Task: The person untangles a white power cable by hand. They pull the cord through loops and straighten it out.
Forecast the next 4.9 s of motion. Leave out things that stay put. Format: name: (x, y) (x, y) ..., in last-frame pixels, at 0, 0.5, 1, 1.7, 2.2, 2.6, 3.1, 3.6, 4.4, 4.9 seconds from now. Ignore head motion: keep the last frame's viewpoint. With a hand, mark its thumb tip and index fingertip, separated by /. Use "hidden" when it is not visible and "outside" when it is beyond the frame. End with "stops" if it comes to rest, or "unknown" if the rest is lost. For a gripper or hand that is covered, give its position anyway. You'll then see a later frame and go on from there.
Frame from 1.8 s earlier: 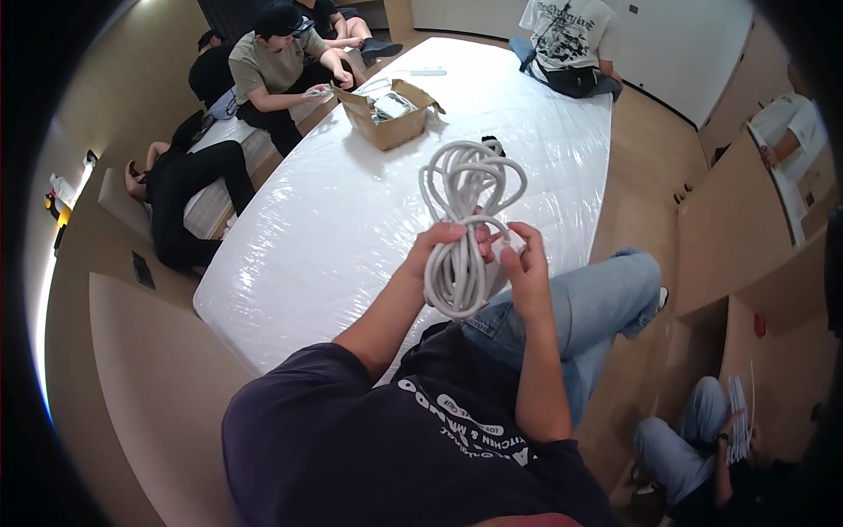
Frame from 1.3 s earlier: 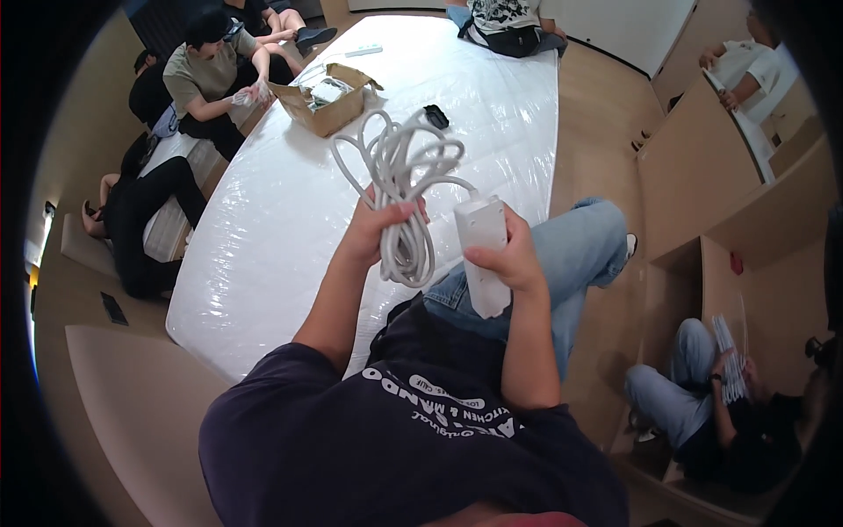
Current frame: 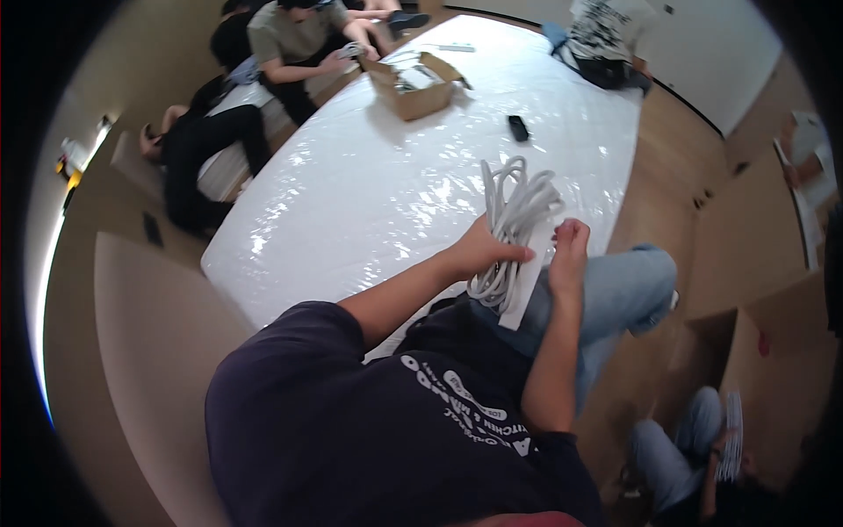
white power strip with cable: (514, 240) (229, 220) (248, 316) (307, 401) (297, 352) (359, 276) (408, 289) (452, 320) (424, 292) (443, 283)
left hand: (531, 252)/(529, 213) (236, 240)/(214, 230) (258, 324)/(253, 328) (255, 387)/(260, 391) (377, 294)/(391, 301) (440, 338)/(455, 352) (505, 390)/(489, 397) (436, 297)/(464, 340) (412, 257)/(413, 254) (459, 277)/(457, 287)
right hand: (578, 223)/(568, 218) (541, 227)/(547, 224) (510, 241)/(517, 237) (482, 253)/(488, 245) (456, 292)/(456, 258) (423, 284)/(429, 258) (524, 287)/(506, 289) (489, 304)/(487, 314) (448, 326)/(458, 311) (460, 311)/(466, 300)

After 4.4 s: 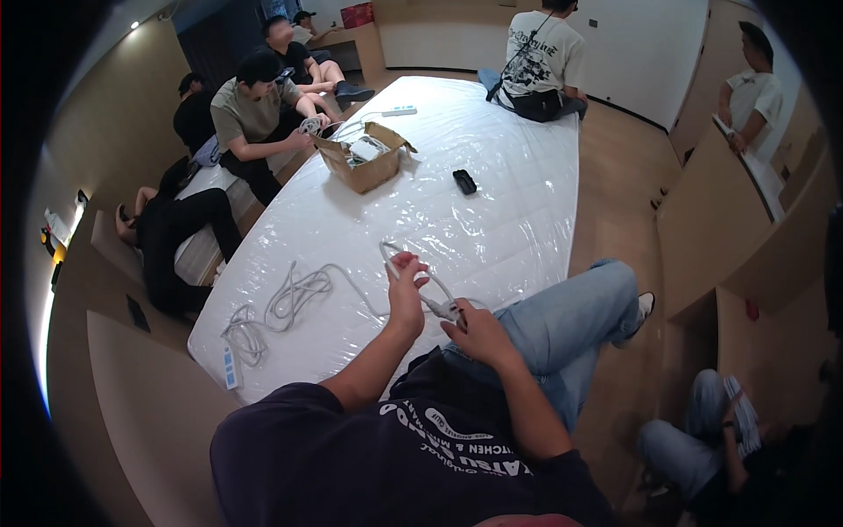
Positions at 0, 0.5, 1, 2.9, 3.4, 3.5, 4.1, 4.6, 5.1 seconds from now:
white power strip with cable: (421, 292) (441, 283) (423, 270) (440, 279) (465, 288) (460, 288) (441, 277) (452, 283) (433, 270)
left hand: (409, 258)/(411, 255) (456, 277)/(455, 287) (418, 243)/(439, 256) (442, 257)/(447, 270) (469, 302)/(471, 306) (465, 298)/(466, 302) (438, 263)/(439, 284) (464, 286)/(463, 299) (436, 245)/(426, 268)
right hand: (446, 326)/(456, 311) (457, 312)/(464, 300) (443, 316)/(453, 308) (489, 276)/(487, 282) (504, 268)/(509, 270) (502, 268)/(508, 271) (481, 268)/(485, 262) (492, 263)/(486, 259) (466, 277)/(460, 274)

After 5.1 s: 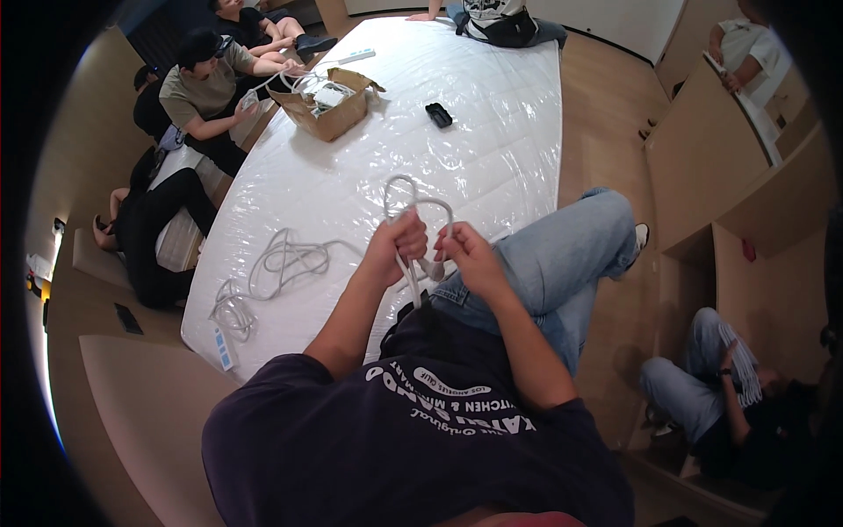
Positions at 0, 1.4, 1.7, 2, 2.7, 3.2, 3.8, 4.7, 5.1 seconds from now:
white power strip with cable: (411, 235) (403, 226) (416, 227) (383, 224) (397, 248) (407, 249) (410, 233) (364, 232) (388, 235)
left hand: (411, 208)/(403, 233) (415, 207)/(419, 217) (442, 222)/(438, 224) (371, 193)/(382, 207) (424, 252)/(408, 253) (412, 269)/(414, 265) (422, 249)/(418, 245) (328, 207)/(360, 224) (359, 197)/(384, 219)
right hand: (447, 238)/(441, 236) (419, 271)/(430, 236) (420, 275)/(426, 252) (421, 283)/(420, 263) (428, 277)/(421, 264) (429, 267)/(438, 255) (455, 238)/(453, 233) (418, 297)/(411, 259) (420, 281)/(428, 232)

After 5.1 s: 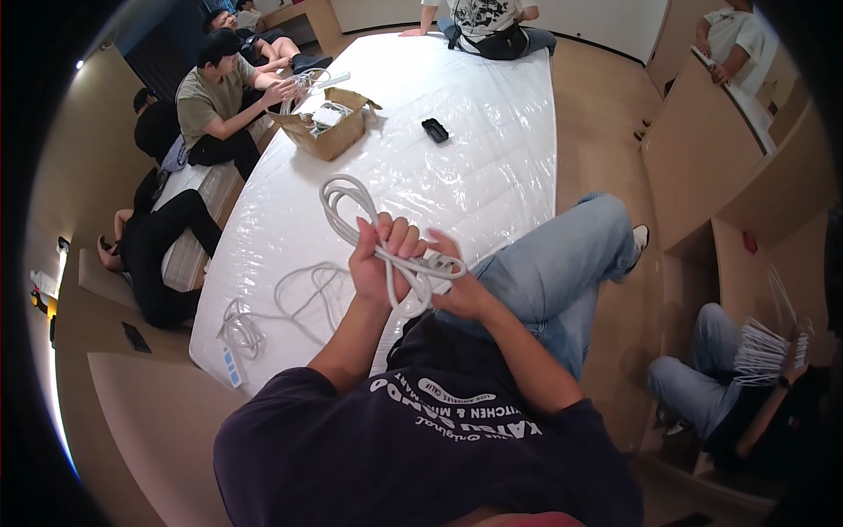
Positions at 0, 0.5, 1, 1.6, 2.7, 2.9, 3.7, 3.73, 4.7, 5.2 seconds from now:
white power strip with cable: (389, 250) (351, 234) (408, 269) (393, 258) (454, 271) (447, 268) (357, 236) (356, 235) (368, 240) (431, 267)
left hand: (358, 215)/(384, 236) (321, 200)/(339, 214) (432, 274)/(422, 278) (403, 266)/(410, 268) (468, 296)/(454, 272) (461, 285)/(452, 268) (362, 215)/(354, 218) (361, 214)/(353, 217) (392, 239)/(399, 215) (440, 281)/(445, 261)
right hand: (422, 294)/(428, 247) (415, 314)/(418, 325) (418, 295)/(420, 291) (432, 268)/(436, 266) (506, 234)/(486, 217) (483, 240)/(479, 216) (418, 321)/(411, 322) (417, 324)/(410, 323) (425, 287)/(435, 281) (440, 281)/(445, 272)

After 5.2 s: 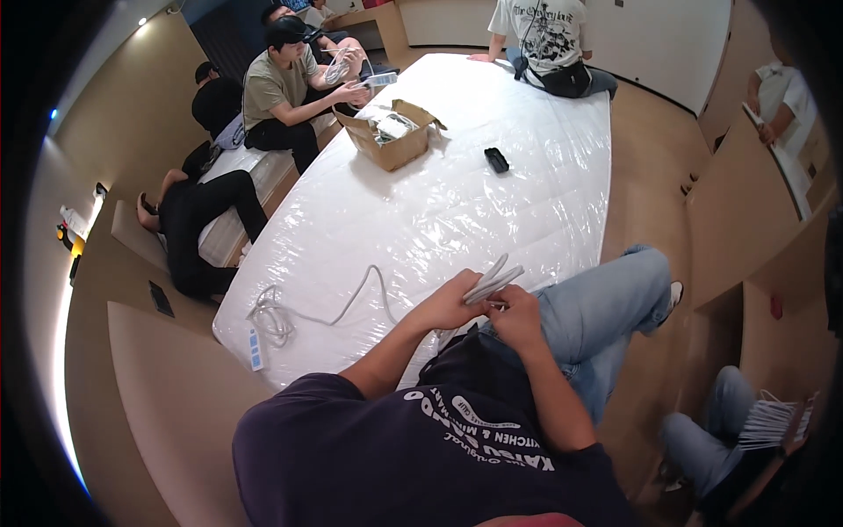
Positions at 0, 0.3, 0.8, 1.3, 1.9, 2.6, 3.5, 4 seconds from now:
white power strip with cable: (477, 290) (483, 288) (419, 245) (464, 277) (482, 296) (425, 249) (397, 244) (444, 268)
left hand: (484, 305)/(491, 287) (480, 310)/(493, 299) (442, 252)/(441, 240) (476, 305)/(476, 293) (497, 313)/(501, 290) (451, 239)/(443, 232) (392, 208)/(399, 211) (462, 284)/(458, 264)
right hand: (483, 305)/(489, 297) (484, 295)/(492, 281) (488, 291)/(489, 281) (500, 280)/(492, 279) (497, 283)/(492, 278) (468, 327)/(464, 286) (451, 326)/(447, 322) (484, 293)/(479, 288)

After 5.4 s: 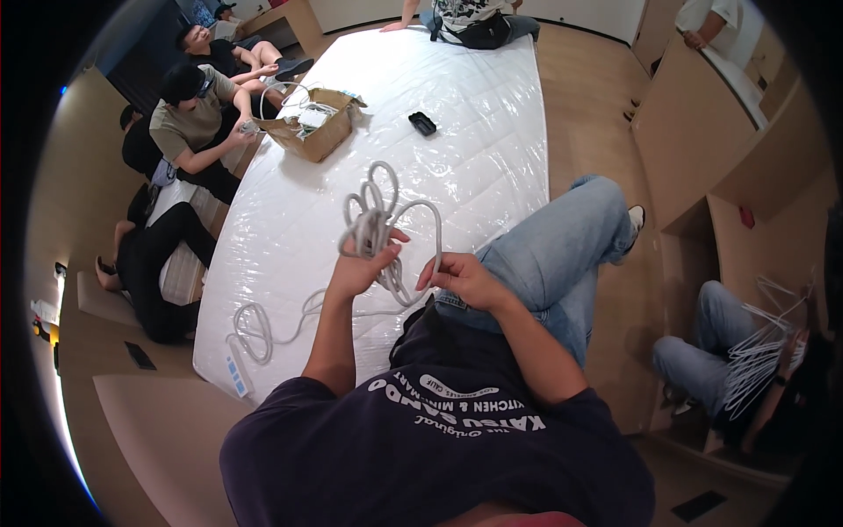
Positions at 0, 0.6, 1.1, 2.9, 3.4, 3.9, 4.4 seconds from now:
white power strip with cable: (378, 237) (415, 244) (434, 241) (427, 256) (406, 239) (404, 248) (353, 225)
left hand: (397, 246)/(391, 224) (428, 274)/(429, 254) (452, 263)/(445, 235) (421, 280)/(426, 259) (406, 265)/(412, 245) (411, 269)/(417, 241) (370, 222)/(364, 211)
right hand: (429, 284)/(423, 284) (441, 262)/(439, 257) (449, 243)/(441, 231) (430, 270)/(431, 240) (440, 252)/(432, 259) (442, 248)/(436, 259) (424, 281)/(421, 280)

